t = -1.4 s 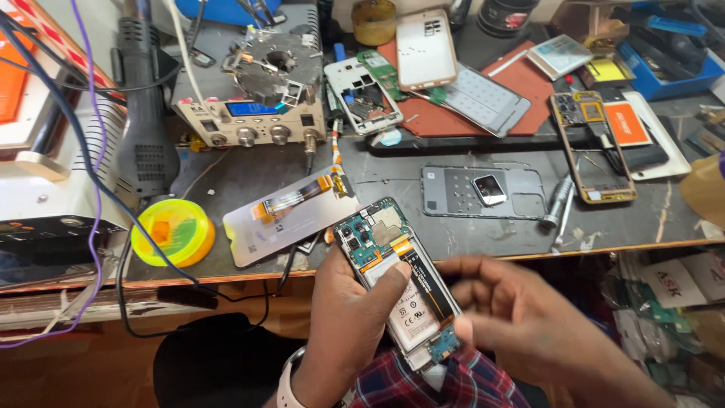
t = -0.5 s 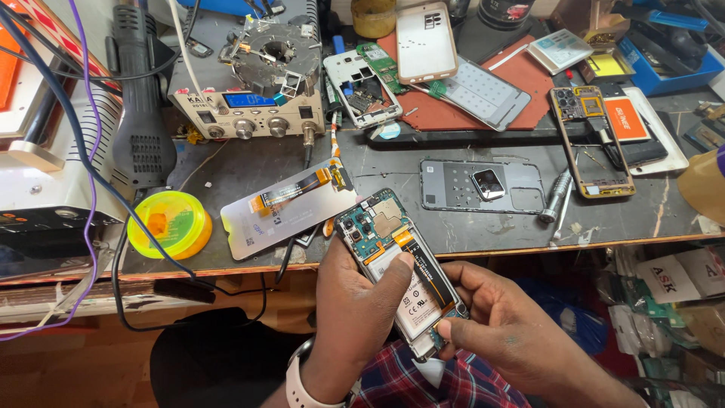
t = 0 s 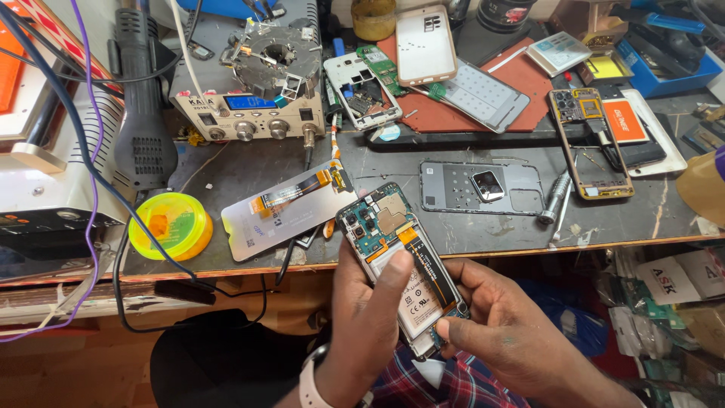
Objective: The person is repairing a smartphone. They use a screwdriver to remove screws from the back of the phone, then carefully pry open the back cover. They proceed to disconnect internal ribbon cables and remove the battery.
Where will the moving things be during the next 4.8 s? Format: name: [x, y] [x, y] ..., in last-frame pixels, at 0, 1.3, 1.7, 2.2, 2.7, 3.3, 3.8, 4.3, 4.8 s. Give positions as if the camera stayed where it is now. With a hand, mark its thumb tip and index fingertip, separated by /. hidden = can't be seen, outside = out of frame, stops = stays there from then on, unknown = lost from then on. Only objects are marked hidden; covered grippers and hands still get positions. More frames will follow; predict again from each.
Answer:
opened smartphone with exposed battery: [403, 271] [395, 257] [391, 259] [395, 246] [412, 229] [421, 243] [423, 254] [434, 263] [434, 270]
gold phone midframe: [590, 143] [590, 143] [590, 143] [581, 136] [500, 192] [420, 235] [421, 249] [433, 258] [434, 267]
left hand: [399, 252]/[387, 211] [337, 217]/[416, 214] [326, 218]/[398, 201] [338, 203]/[403, 193] [359, 207]/[417, 187] [354, 214]/[420, 192] [385, 220]/[408, 199] [389, 232]/[421, 213] [391, 237]/[428, 229]
right hand: [438, 327]/[418, 276] [434, 319]/[432, 304] [447, 334]/[485, 252] [556, 171]/[643, 128] [485, 254]/[562, 186] [414, 291]/[476, 209] [424, 288]/[445, 232] [423, 282]/[414, 238] [427, 284]/[415, 243]

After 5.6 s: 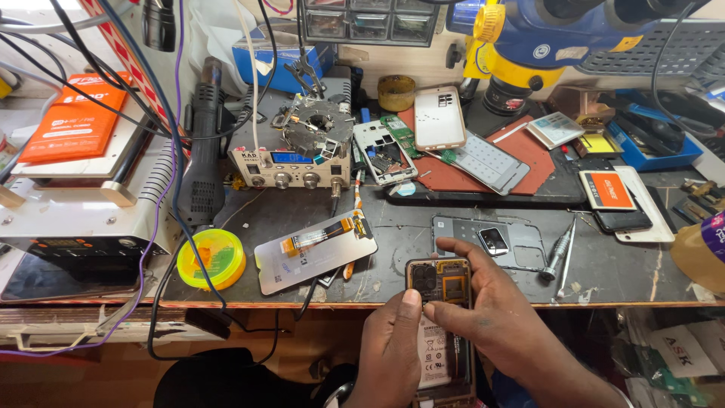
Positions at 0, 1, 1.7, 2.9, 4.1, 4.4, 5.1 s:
opened smartphone with exposed battery: [442, 337] [446, 344] [447, 344] [447, 340] [438, 329] [422, 319] [457, 257]
gold phone midframe: [442, 334] [446, 341] [448, 340] [448, 336] [434, 327] [424, 317] [459, 250]
left hand: [409, 295]/[445, 304] [416, 302]/[444, 324] [416, 302]/[448, 319] [404, 291]/[443, 304] [392, 295]/[431, 295] [369, 284]/[396, 283] [418, 220]/[448, 223]
right hand: [429, 308]/[433, 245] [434, 313]/[422, 260] [435, 314]/[425, 261] [432, 313]/[438, 238] [454, 309]/[466, 272] [583, 233]/[575, 213] [587, 281]/[603, 242]

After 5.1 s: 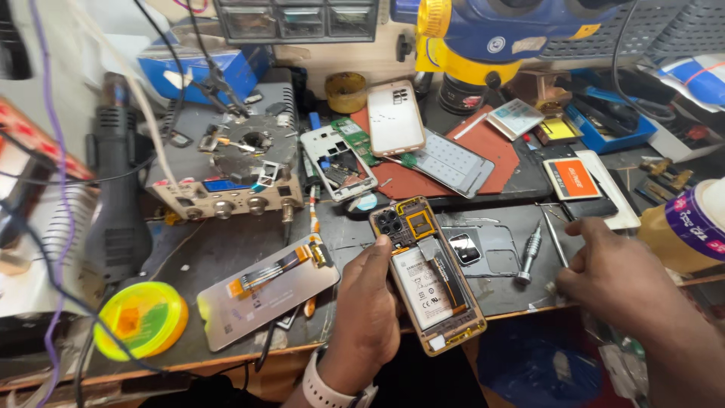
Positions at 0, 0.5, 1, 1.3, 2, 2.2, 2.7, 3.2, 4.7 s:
opened smartphone with exposed battery: [428, 275] [428, 281] [433, 286] [432, 290] [433, 291] [433, 291] [433, 293] [435, 292] [435, 309]
gold phone midframe: [428, 275] [428, 281] [433, 286] [433, 288] [433, 289] [433, 289] [433, 291] [435, 290] [435, 308]
thin metal tweezers: [556, 240] [608, 268] [525, 259] [501, 269] [490, 280] [491, 282] [494, 290] [532, 244] [499, 222]
left hand: [382, 238]/[415, 238] [382, 245]/[420, 247] [402, 255]/[426, 247] [404, 265]/[426, 254] [407, 270]/[427, 255] [409, 270]/[427, 256] [410, 270]/[428, 256] [405, 270]/[424, 259] [405, 247]/[439, 262]
right hand: [561, 275]/[572, 232] [618, 246]/[607, 237] [478, 272]/[490, 250] [458, 275]/[464, 256] [444, 278]/[446, 265] [444, 278]/[446, 266] [442, 283]/[447, 269] [513, 259]/[516, 240] [475, 245]/[478, 244]

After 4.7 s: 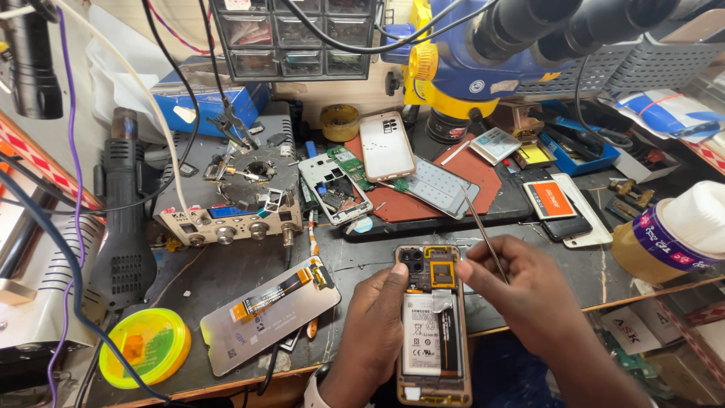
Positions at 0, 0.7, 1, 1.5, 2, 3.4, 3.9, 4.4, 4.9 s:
opened smartphone with exposed battery: [432, 325] [425, 305] [422, 304] [431, 300] [441, 298] [472, 307] [466, 312] [438, 365] [440, 373]
gold phone midframe: [432, 324] [425, 305] [422, 304] [431, 297] [438, 299] [467, 309] [464, 313] [437, 363] [439, 368]
thin metal tweezers: [487, 240] [528, 227] [528, 237] [546, 241] stops
left hand: [401, 266]/[433, 280] [384, 258]/[410, 259] [383, 259]/[407, 261] [380, 273]/[398, 270] [461, 341]/[422, 289] [471, 361]/[428, 278] [452, 374]/[434, 288] [421, 334]/[447, 313] [393, 318]/[436, 320]
right hand: [466, 263]/[468, 262] [545, 253]/[548, 243] [555, 248]/[553, 239] [436, 360]/[460, 273] [484, 358]/[450, 295] [496, 289]/[468, 280] [500, 350]/[483, 299] [504, 335]/[492, 292] [453, 290]/[450, 312]

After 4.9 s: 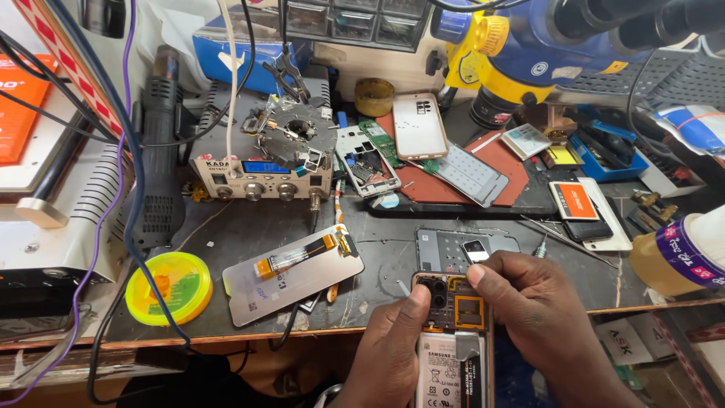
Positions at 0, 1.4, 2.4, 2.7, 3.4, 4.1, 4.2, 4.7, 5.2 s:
opened smartphone with exposed battery: [453, 351] [445, 352] [431, 349] [442, 361] [448, 351] [474, 320] [468, 318] [461, 321] [417, 395]
gold phone midframe: [453, 347] [445, 347] [431, 346] [442, 358] [448, 346] [454, 331] [454, 330] [457, 321] [417, 395]
left hand: [413, 293]/[454, 301] [427, 286]/[450, 288] [410, 280]/[443, 292] [423, 305]/[449, 302] [424, 287]/[448, 291] [431, 309]/[428, 283] [432, 308]/[426, 296] [475, 383]/[450, 344] outside/[389, 332]
right hand: [476, 274]/[468, 296] [481, 277]/[469, 301] [473, 338]/[491, 362] [489, 323]/[501, 342] [478, 339]/[477, 302] [518, 372]/[456, 306] [525, 377]/[454, 319] [486, 326]/[459, 304] outside/[412, 381]

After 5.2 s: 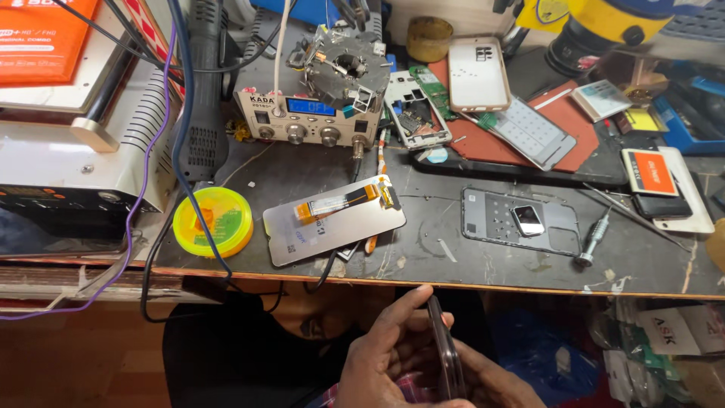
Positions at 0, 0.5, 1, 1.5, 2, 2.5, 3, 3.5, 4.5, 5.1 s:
opened smartphone with exposed battery: [446, 354] [449, 364] [458, 404] [463, 395] [488, 375] [492, 396] [479, 387] [483, 399] [491, 406] [493, 390]
gold phone midframe: [446, 354] [449, 364] [462, 401] [466, 390] [488, 372] [492, 392] [479, 384] [483, 395] [494, 402] [493, 386]
left hand: [462, 401]/[424, 290] [453, 385]/[450, 326] [441, 382]/[445, 363] [448, 358]/[447, 343] [454, 321]/[461, 321] [473, 339]/[472, 341] [453, 327]/[455, 331] [492, 349]/[477, 357] [491, 361]/[479, 365] [495, 383]/[508, 359]
right hand: [461, 391]/[439, 340] [472, 398]/[446, 351] outside/[434, 377] [474, 402]/[449, 373] [523, 342]/[485, 327] [511, 331]/[494, 343] [520, 345]/[498, 360] [519, 354]/[498, 363] [524, 362]/[512, 360] [526, 336]/[509, 330]

